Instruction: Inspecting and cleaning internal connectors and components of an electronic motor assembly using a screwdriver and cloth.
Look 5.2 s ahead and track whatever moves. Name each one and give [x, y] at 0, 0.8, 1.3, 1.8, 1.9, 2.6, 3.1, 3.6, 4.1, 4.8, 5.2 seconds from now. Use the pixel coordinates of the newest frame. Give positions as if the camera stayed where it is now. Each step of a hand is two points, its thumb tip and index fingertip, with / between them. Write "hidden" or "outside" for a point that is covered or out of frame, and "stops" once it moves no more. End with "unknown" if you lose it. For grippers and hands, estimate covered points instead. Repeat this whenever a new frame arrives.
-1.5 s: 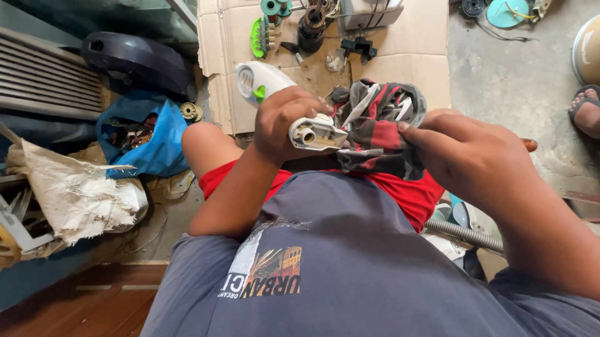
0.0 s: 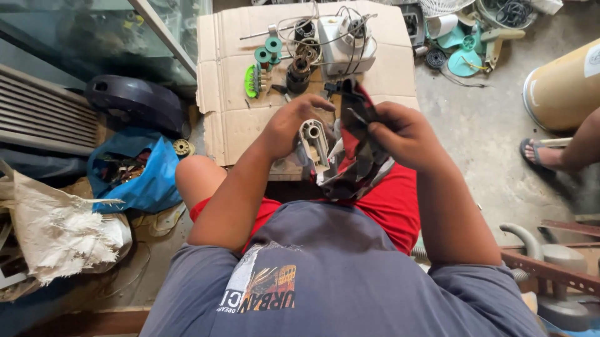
white plastic appliance housing: [314, 147] [316, 143] [326, 147] [331, 152] [333, 154] [335, 158] [332, 160] [326, 165] [329, 164] [275, 133] [275, 125]
red, black and grey striped cloth: [356, 150] [352, 161] [359, 167] [360, 172] [362, 175] [366, 178] [367, 177] [368, 177] [371, 174] [355, 159] [352, 155]
orange-handled screwdriver: [364, 121] [374, 132] [369, 119] [368, 128] [367, 130] hidden hidden hidden [358, 165] hidden hidden
left hand: [306, 100]/[332, 106] [314, 106]/[323, 106] [327, 113]/[334, 109] [333, 117]/[339, 108] [335, 118]/[340, 111] [343, 121]/[347, 118] [339, 115]/[348, 122] [341, 125]/[339, 141] [349, 128]/[356, 112] [245, 92]/[272, 92] [239, 97]/[270, 93]
right hand: [371, 132]/[366, 125] [360, 130]/[357, 124] [366, 118]/[363, 114] [357, 127]/[356, 123] [354, 127]/[353, 124] [350, 126]/[344, 109] [346, 130]/[350, 113] [346, 119]/[333, 113] [350, 115]/[339, 116] [357, 136]/[347, 137] [339, 144]/[334, 142]

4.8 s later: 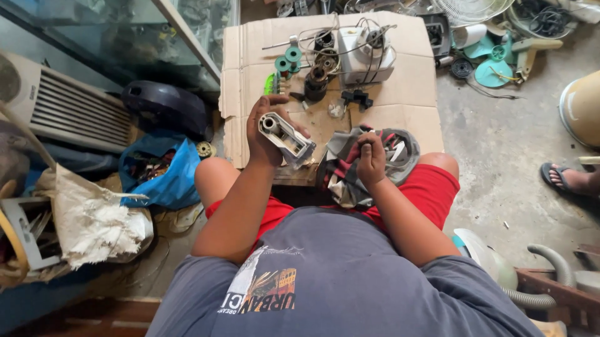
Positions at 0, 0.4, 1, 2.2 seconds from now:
white plastic appliance housing: [286, 139] [286, 131] [313, 121] [315, 126]
red, black and grey striped cloth: [367, 166] [364, 161] [362, 162] [343, 169]
left hand: [258, 99]/[284, 99] [252, 105]/[282, 100] [309, 129]/[307, 96] outside/[402, 329]
right hand: [369, 143]/[360, 143] [352, 150]/[347, 148] [346, 147]/[339, 121] [353, 137]/[344, 119]

